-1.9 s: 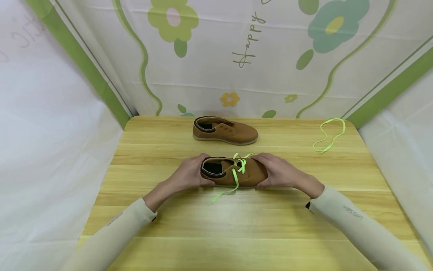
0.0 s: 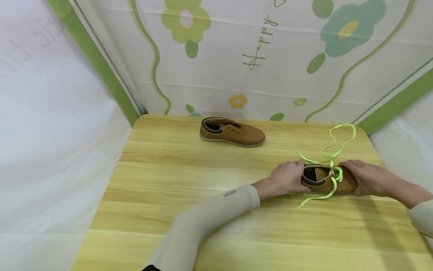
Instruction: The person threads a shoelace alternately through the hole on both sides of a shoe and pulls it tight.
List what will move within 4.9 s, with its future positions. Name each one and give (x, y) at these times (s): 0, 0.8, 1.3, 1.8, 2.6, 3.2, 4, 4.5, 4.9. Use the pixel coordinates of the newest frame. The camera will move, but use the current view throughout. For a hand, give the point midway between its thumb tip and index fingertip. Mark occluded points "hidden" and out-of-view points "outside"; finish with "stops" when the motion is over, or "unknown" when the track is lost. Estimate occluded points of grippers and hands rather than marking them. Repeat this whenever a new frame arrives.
brown leather shoe: (233, 133) (233, 133) (233, 133) (233, 133) (233, 133) (231, 132) (232, 133) (230, 137) (226, 147)
left hand: (308, 182) (307, 180) (271, 166) (222, 147) (203, 129) (206, 128) (209, 130) (207, 135) (202, 145)
right hand: (348, 182) (349, 182) (343, 165) (306, 141) (261, 127) (250, 133) (250, 135) (249, 140) (247, 150)

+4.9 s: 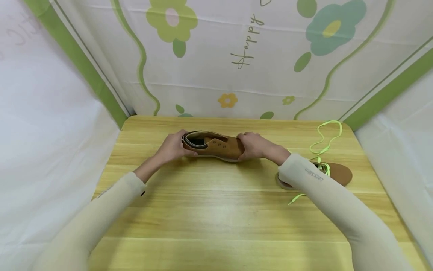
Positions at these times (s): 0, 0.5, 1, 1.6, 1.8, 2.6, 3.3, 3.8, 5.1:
brown leather shoe: (217, 147) (213, 161) (213, 170) (214, 170) stops
neon green shoelace: (328, 135) (328, 135) (328, 135) (328, 135) (328, 135) (328, 135) (329, 132) (326, 132) (303, 147)
left hand: (192, 145) (186, 161) (186, 173) (191, 169) (196, 168) (206, 174) (207, 176) (207, 176) (217, 174)
right hand: (238, 149) (236, 164) (235, 173) (237, 168) (245, 157) (321, 129) (328, 155) (331, 156) (283, 122)

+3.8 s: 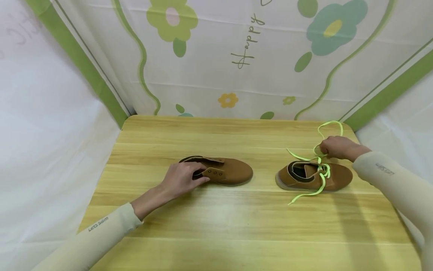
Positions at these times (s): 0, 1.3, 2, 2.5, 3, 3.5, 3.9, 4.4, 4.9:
neon green shoelace: (326, 133) (301, 147) (289, 144) (278, 158) (275, 161) stops
left hand: (207, 176) (217, 174) (217, 173) (217, 173) (216, 174) (215, 177) stops
right hand: (331, 156) (284, 122) (243, 154) (230, 175) (227, 182) (224, 179) (220, 176) stops

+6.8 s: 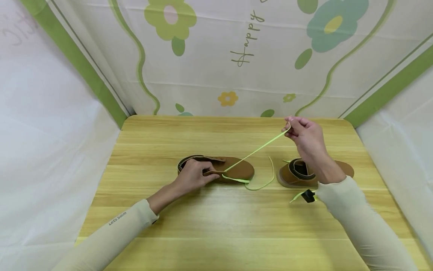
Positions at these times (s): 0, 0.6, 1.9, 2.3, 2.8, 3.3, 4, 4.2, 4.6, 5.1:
neon green shoelace: (238, 166) (236, 167) (230, 180) (230, 180) (229, 180) (229, 179) (229, 179) (229, 179) (228, 174) (226, 167)
left hand: (216, 179) (216, 178) (216, 160) (217, 157) (217, 156) (216, 157) (216, 161) stops
right hand: (288, 119) (278, 127) (235, 165) (229, 167) (226, 163) (224, 160) (221, 160) (221, 160) (226, 150) (253, 137)

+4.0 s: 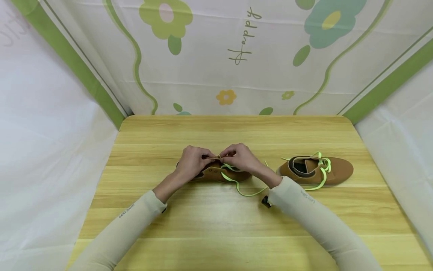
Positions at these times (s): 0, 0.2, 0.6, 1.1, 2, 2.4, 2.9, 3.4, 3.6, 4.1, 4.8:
neon green shoelace: (228, 178) (228, 179) (227, 173) (225, 166) (225, 160) (224, 160) (223, 161) (222, 163) (223, 166) stops
left hand: (215, 160) (214, 160) (214, 161) (215, 161) (215, 161) (215, 161) (214, 160) (210, 163) (211, 168) stops
right hand: (220, 160) (220, 159) (225, 149) (251, 136) (287, 137) (296, 135) (286, 135) (262, 143) (251, 150) (234, 165) (223, 178)

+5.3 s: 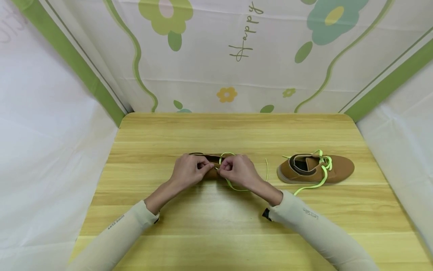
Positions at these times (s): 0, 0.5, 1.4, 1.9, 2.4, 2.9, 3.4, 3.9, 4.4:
neon green shoelace: (221, 164) (229, 183) (225, 178) (223, 176) (223, 169) (224, 164) stops
right hand: (220, 174) (218, 169) (213, 172) (215, 167) (226, 153) (249, 141) (269, 135) (279, 133) (277, 129)

